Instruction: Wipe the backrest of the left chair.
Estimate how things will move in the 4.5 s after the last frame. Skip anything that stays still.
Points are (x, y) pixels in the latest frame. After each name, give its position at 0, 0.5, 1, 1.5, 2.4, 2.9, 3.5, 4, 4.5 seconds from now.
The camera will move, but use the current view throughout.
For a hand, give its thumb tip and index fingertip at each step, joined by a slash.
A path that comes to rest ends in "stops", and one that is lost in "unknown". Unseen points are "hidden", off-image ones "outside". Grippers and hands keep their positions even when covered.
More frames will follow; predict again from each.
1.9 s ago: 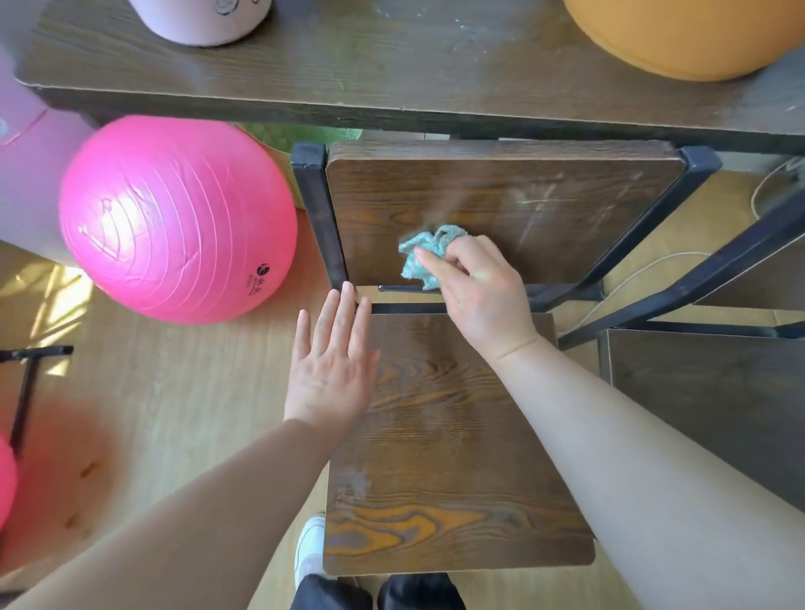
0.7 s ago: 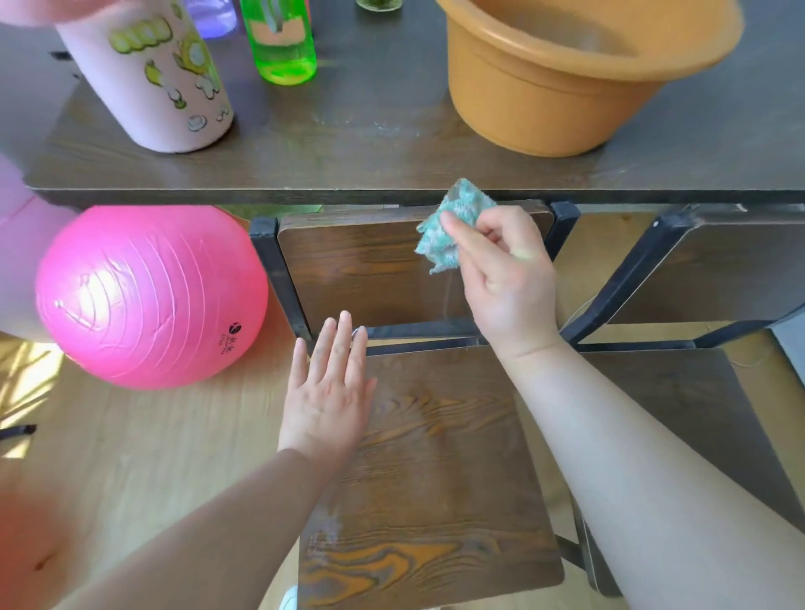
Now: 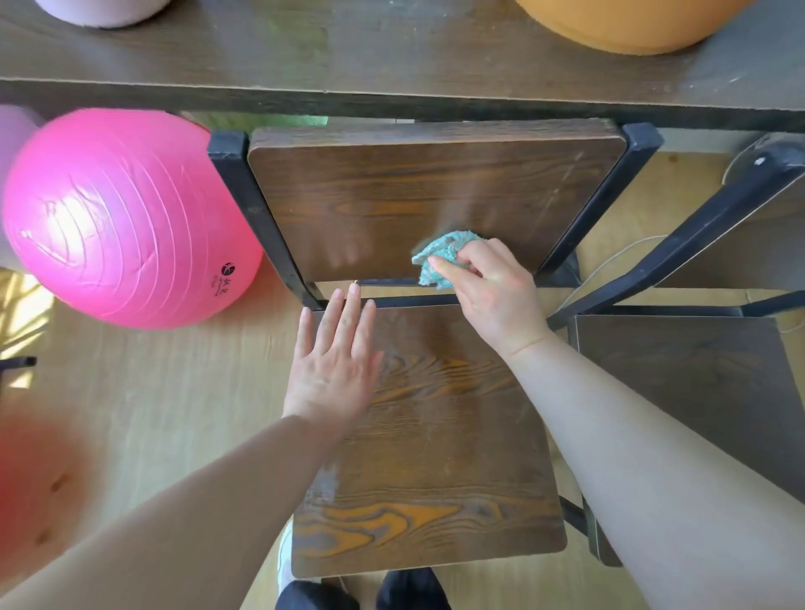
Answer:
teal cleaning cloth: (444, 257) (457, 299) (606, 126) (577, 144) (498, 281) (670, 126) (559, 255) (505, 304) (598, 185)
left hand: (372, 349)/(359, 304) (364, 363)/(350, 314) (406, 354)/(378, 295) (444, 326)/(422, 272) (455, 323)/(435, 265) (511, 294)/(495, 225) (473, 339)/(467, 283) (440, 345)/(428, 292) (437, 298)/(422, 224)
right hand: (458, 273)/(441, 254) (449, 310)/(464, 319) (622, 150)/(604, 125) (577, 161)/(575, 158) (497, 288)/(499, 284) (668, 149)/(662, 153) (561, 259)/(554, 262) (510, 308)/(509, 308) (598, 207)/(605, 195)

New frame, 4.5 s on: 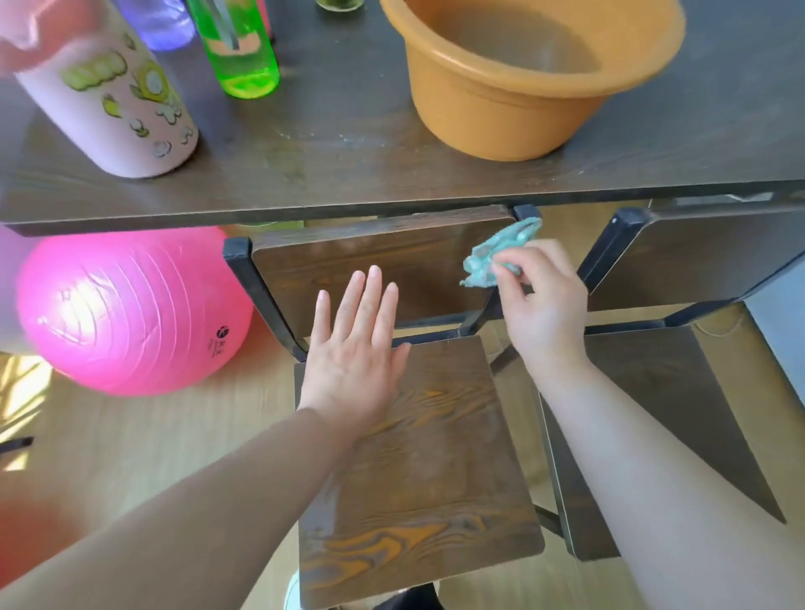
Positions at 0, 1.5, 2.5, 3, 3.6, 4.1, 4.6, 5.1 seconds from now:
teal cleaning cloth: (498, 250) (389, 328) (300, 349) (355, 404) (400, 425) (422, 386) (506, 272) (511, 201)
left hand: (399, 339)/(382, 286) (307, 382)/(285, 332) (232, 379)/(209, 336) (262, 409)/(240, 360) (309, 431)/(293, 384) (333, 422)/(313, 371) (369, 365)/(343, 308) (388, 286)/(358, 229)
right hand: (500, 265)/(505, 256) (394, 337)/(398, 328) (311, 355)/(303, 351) (363, 401)/(355, 391) (413, 448)/(407, 412) (414, 389)/(426, 374) (496, 270)/(520, 244) (521, 200)/(525, 182)

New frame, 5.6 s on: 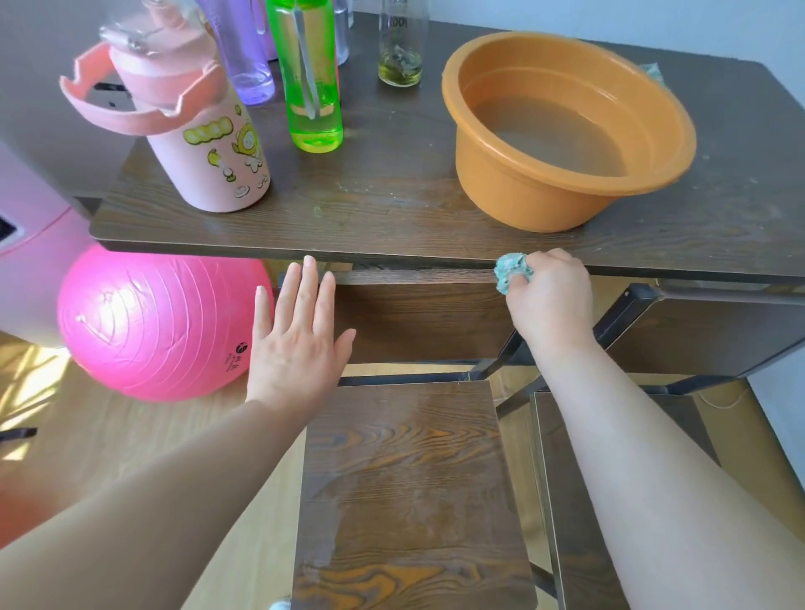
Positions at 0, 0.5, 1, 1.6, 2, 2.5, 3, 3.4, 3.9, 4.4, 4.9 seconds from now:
teal cleaning cloth: (511, 270) (327, 270) (275, 282) (462, 391) (493, 349) (418, 357) (333, 375) (412, 393) (503, 367) (465, 366) (358, 372)
left hand: (342, 330)/(317, 277) (275, 340)/(246, 287) (246, 382)/(221, 327) (292, 428)/(273, 378) (322, 422)/(306, 375) (286, 435)/(266, 387) (255, 464)/(233, 416) (311, 459)/(296, 408) (366, 441)/(350, 394) (341, 439)/(327, 393) (274, 451)/(256, 405)
right hand: (522, 270)/(529, 264) (329, 265)/(344, 253) (288, 288)/(290, 279) (463, 391)/(468, 385) (490, 348)/(499, 346) (415, 355)/(420, 359) (330, 375)/(342, 374) (415, 391)/(419, 386) (507, 359)/(512, 367) (473, 357)/(473, 368) (362, 362)/(363, 381)

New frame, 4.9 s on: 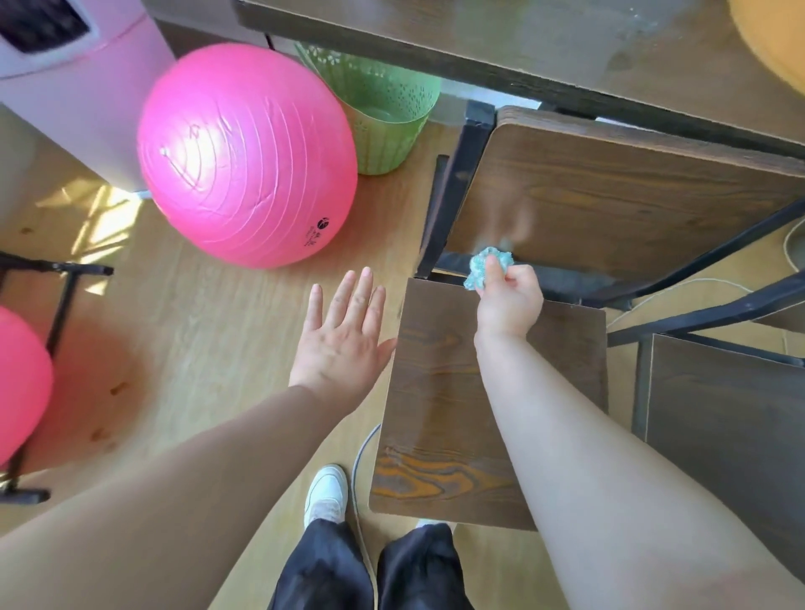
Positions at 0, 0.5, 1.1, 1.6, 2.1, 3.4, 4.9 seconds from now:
teal cleaning cloth: (487, 267) (449, 294) (619, 328) (595, 317) (506, 298) (550, 322) (582, 350)
left hand: (394, 332)/(376, 279) (381, 333)/(362, 280) (478, 343)/(467, 297) (487, 339)/(474, 298) (433, 337)/(414, 298) (407, 341)/(389, 301) (438, 357)/(426, 316)
right hand: (493, 256)/(492, 278) (454, 286)/(457, 299) (634, 319)/(636, 323) (602, 311)/(596, 317) (513, 290)/(515, 288) (560, 312)/(565, 314) (589, 343)/(590, 340)

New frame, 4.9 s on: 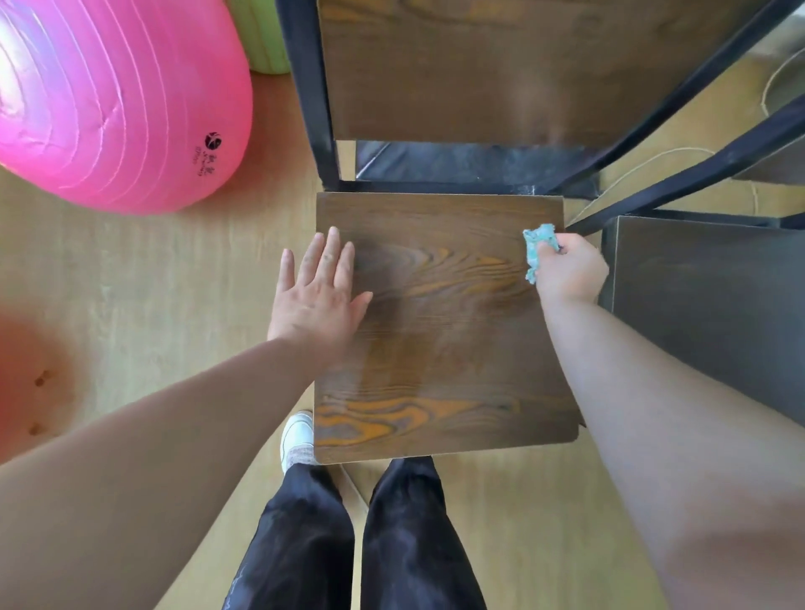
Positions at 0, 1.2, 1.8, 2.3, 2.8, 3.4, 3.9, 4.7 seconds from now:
teal cleaning cloth: (540, 249) (381, 251) (417, 234) (496, 175) (488, 184) (470, 182) (354, 181) (367, 225)
left hand: (364, 285)/(344, 237) (267, 333)/(238, 288) (343, 293)/(319, 246) (438, 216)/(420, 173) (439, 219)/(419, 177) (395, 243)/(375, 201) (336, 254)/(311, 213) (325, 292)/(299, 248)
right hand: (546, 240)/(548, 236) (388, 254)/(391, 237) (415, 233)/(411, 217) (508, 166)/(497, 158) (494, 177)/(499, 177) (472, 172)/(469, 170) (355, 176)/(354, 167) (368, 223)/(367, 214)

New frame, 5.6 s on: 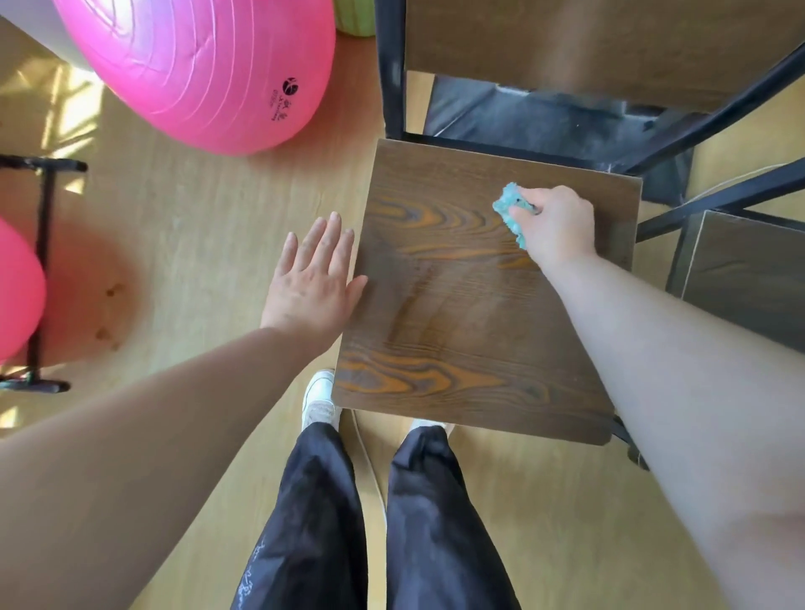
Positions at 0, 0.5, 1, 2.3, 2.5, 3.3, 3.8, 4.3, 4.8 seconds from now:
teal cleaning cloth: (514, 211) (391, 282) (345, 370) (496, 294) (444, 322) (428, 365) (626, 246) (612, 221) (559, 344)
left hand: (357, 271)/(342, 225) (327, 335)/(314, 288) (295, 388)/(289, 334) (394, 322)/(388, 272) (372, 350)/(368, 299) (350, 381)/(348, 326) (500, 294)/(498, 243) (541, 279)/(541, 230) (490, 330)/(493, 279)
right hand: (519, 200)/(525, 182) (402, 287)/(398, 279) (351, 373)/(342, 357) (500, 297)/(504, 280) (449, 326)/(452, 308) (438, 365)/(439, 347) (641, 242)/(637, 228) (625, 214)/(619, 204) (571, 354)/(564, 340)

